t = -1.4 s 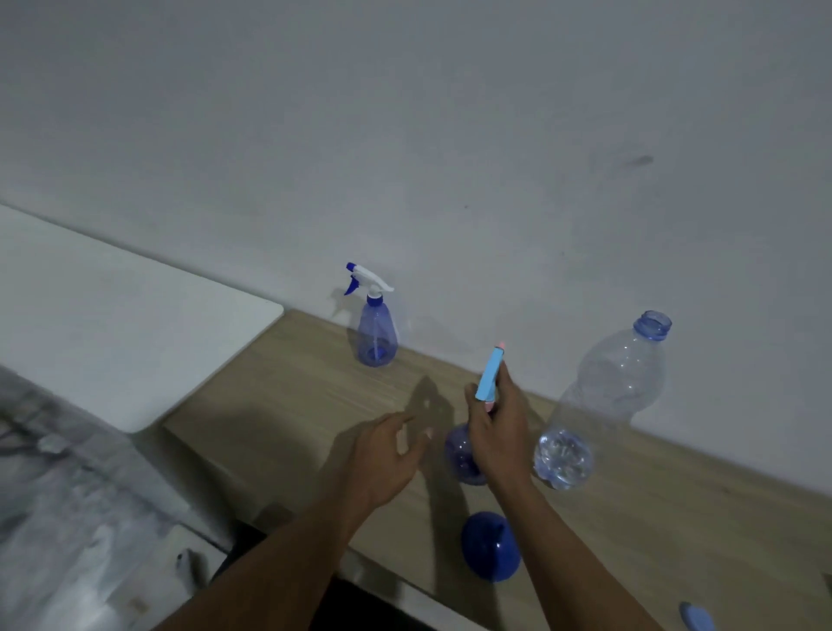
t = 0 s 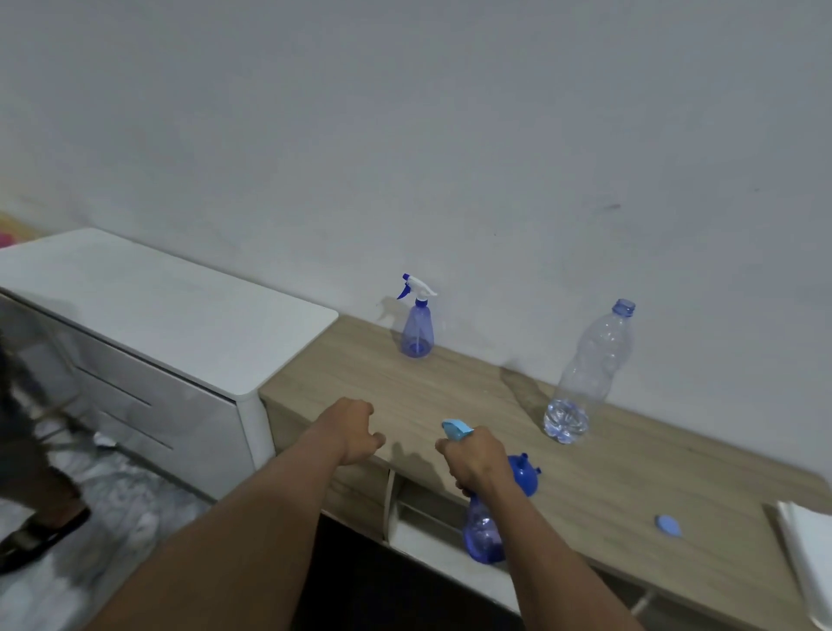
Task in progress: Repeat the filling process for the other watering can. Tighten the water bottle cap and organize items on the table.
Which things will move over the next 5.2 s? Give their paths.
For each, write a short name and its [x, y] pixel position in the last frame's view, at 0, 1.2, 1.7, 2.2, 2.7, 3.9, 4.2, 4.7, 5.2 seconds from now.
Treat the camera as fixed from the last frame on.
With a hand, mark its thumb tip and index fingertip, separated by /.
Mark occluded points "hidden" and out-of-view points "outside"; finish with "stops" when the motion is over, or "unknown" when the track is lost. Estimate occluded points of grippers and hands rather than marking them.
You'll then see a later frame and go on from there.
small purple spray bottle with blue and pink nozzle: [478, 514] [469, 361] [471, 348] stops
light blue bottle cap: [668, 524] [668, 524] [668, 524] [668, 524] [668, 524] [657, 467] [650, 327] [626, 305] [624, 307]
left hand: [386, 432]/[367, 404] [456, 376]/[463, 367] [459, 354]/[464, 351] [468, 356]/[466, 338] [479, 370]/[485, 359] [595, 385]/[576, 352] [613, 373]/[585, 341] [608, 380]/[586, 349] [593, 382]/[584, 354]
right hand: [442, 442]/[457, 449] [475, 333]/[481, 328] [477, 323]/[477, 318] [476, 326]/[493, 311] [511, 363]/[523, 350] [652, 464]/[653, 464] [651, 324]/[650, 315] [638, 301]/[622, 297] [623, 302]/[625, 307]

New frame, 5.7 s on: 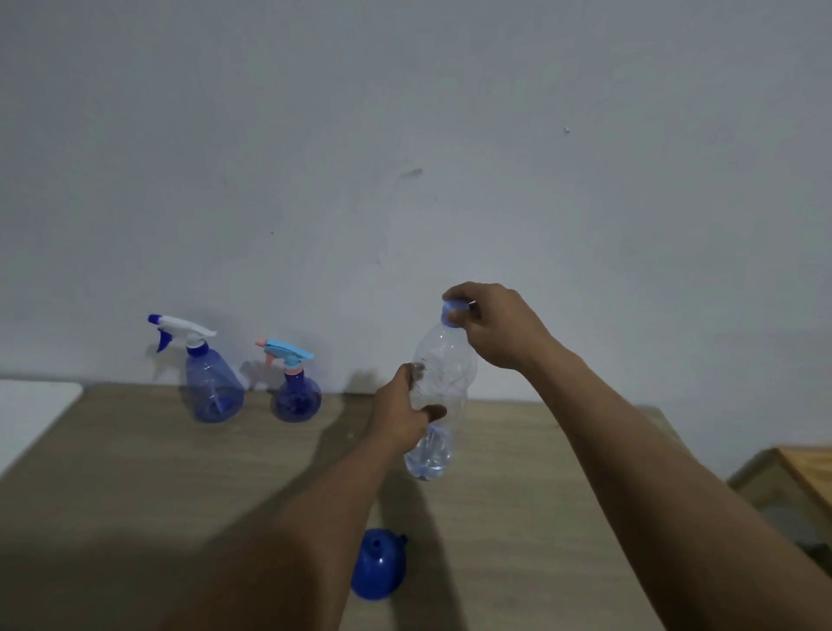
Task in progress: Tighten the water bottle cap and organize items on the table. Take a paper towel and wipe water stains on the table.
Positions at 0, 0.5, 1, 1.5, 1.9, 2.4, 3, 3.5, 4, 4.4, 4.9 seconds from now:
clear plastic water bottle: [439, 392] [439, 391] [438, 396] [436, 397] [437, 393] [437, 389] [429, 391] [430, 347] [424, 340] [425, 341] [448, 406]
light blue bottle cap: [455, 311] [452, 313] [455, 314] [455, 318] [456, 312] [453, 313] [437, 317] [445, 270] [435, 270] stops
blue plastic funnel: [378, 563] [378, 563] [378, 563] [378, 563] [378, 563] [378, 563] [382, 559] [378, 455] [366, 412] [367, 410] [360, 408]
left hand: [444, 412]/[428, 376] [446, 413]/[426, 376] [446, 415]/[427, 378] [448, 416]/[424, 378] [448, 417]/[424, 378] [438, 427]/[410, 396] [382, 578]/[378, 538] [370, 448]/[371, 437] [357, 400]/[357, 396] [358, 403]/[357, 394] [380, 431]/[376, 426]
right hand: [459, 307]/[446, 302] [449, 309]/[461, 311] [450, 314]/[457, 313] [439, 317]/[460, 317] [442, 314]/[455, 309] [427, 386]/[467, 326] [425, 380]/[454, 302] [429, 329]/[457, 259] [418, 324]/[448, 261] [413, 327]/[452, 261] [451, 354]/[480, 306]

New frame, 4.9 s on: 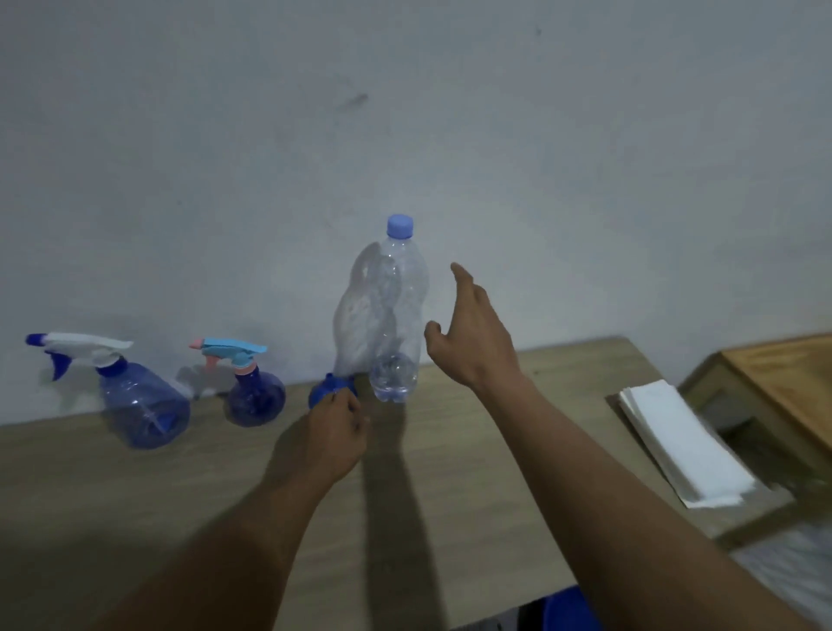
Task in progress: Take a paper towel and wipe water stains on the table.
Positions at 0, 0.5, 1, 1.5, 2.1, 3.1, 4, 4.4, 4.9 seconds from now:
white paper towel sheet: [684, 442] [684, 442] [685, 428] [682, 428] [687, 432] [751, 402] [662, 337] [356, 432] [121, 538]
left hand: [363, 419]/[358, 414] [575, 398]/[576, 385] [640, 428]/[645, 418] [661, 409]/[664, 410] [688, 390]/[686, 391] [751, 319]/[749, 327] [632, 293]/[639, 300] [296, 413]/[297, 416] [61, 499]/[51, 505]
right hand: [434, 322]/[458, 261] [663, 432]/[659, 411] [687, 458]/[689, 453] [719, 457]/[708, 456] [740, 430]/[732, 438] outside [748, 323]/[725, 317] [418, 403]/[407, 403] [201, 470]/[191, 479]

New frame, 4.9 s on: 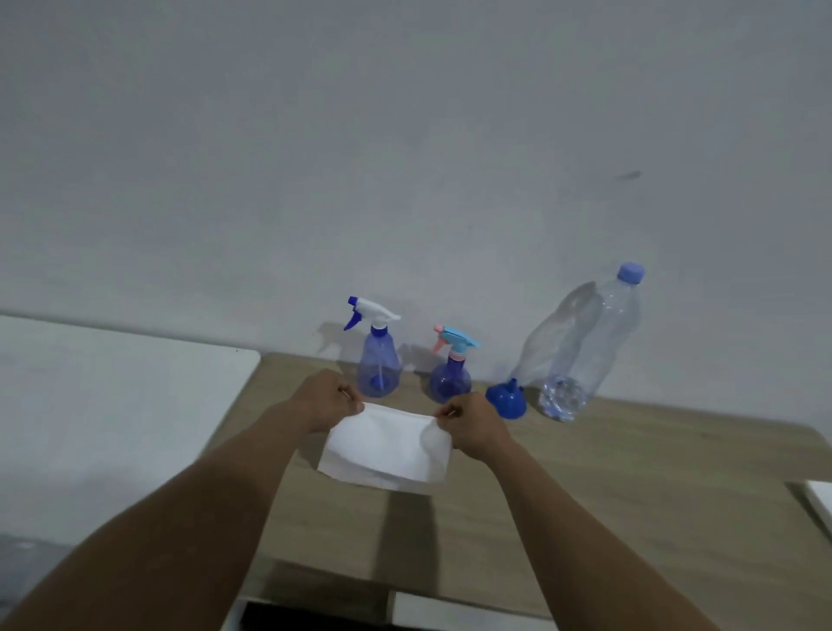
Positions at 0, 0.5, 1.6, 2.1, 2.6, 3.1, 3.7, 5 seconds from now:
white paper towel sheet: [387, 448] [366, 450] [558, 475] [594, 498] [510, 512] [365, 459] [345, 514] [670, 603]
left hand: [361, 408]/[358, 410] [356, 417]/[353, 407] [551, 463]/[535, 430] [591, 488]/[576, 452] [502, 506]/[501, 465] [353, 460]/[354, 426] [332, 518]/[331, 478] [640, 577]/[646, 563]
right hand: [442, 419]/[435, 423] [385, 422]/[389, 397] [579, 458]/[581, 438] [612, 492]/[612, 471] [517, 513]/[533, 485] [370, 460]/[387, 434] [347, 527]/[365, 493] [705, 607]/[676, 570]

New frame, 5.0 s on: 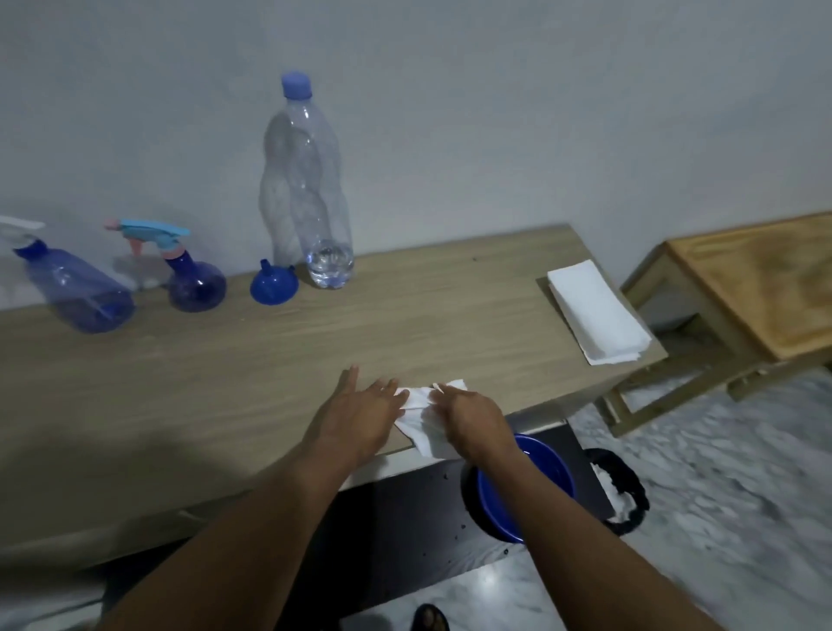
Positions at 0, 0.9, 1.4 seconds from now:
white paper towel sheet: [422, 416] [694, 480] [738, 444]
left hand: [393, 407]/[405, 391] [672, 421]/[688, 428] [724, 431]/[729, 434]
right hand: [448, 409]/[431, 388] [746, 482]/[734, 475] [766, 464]/[754, 456]

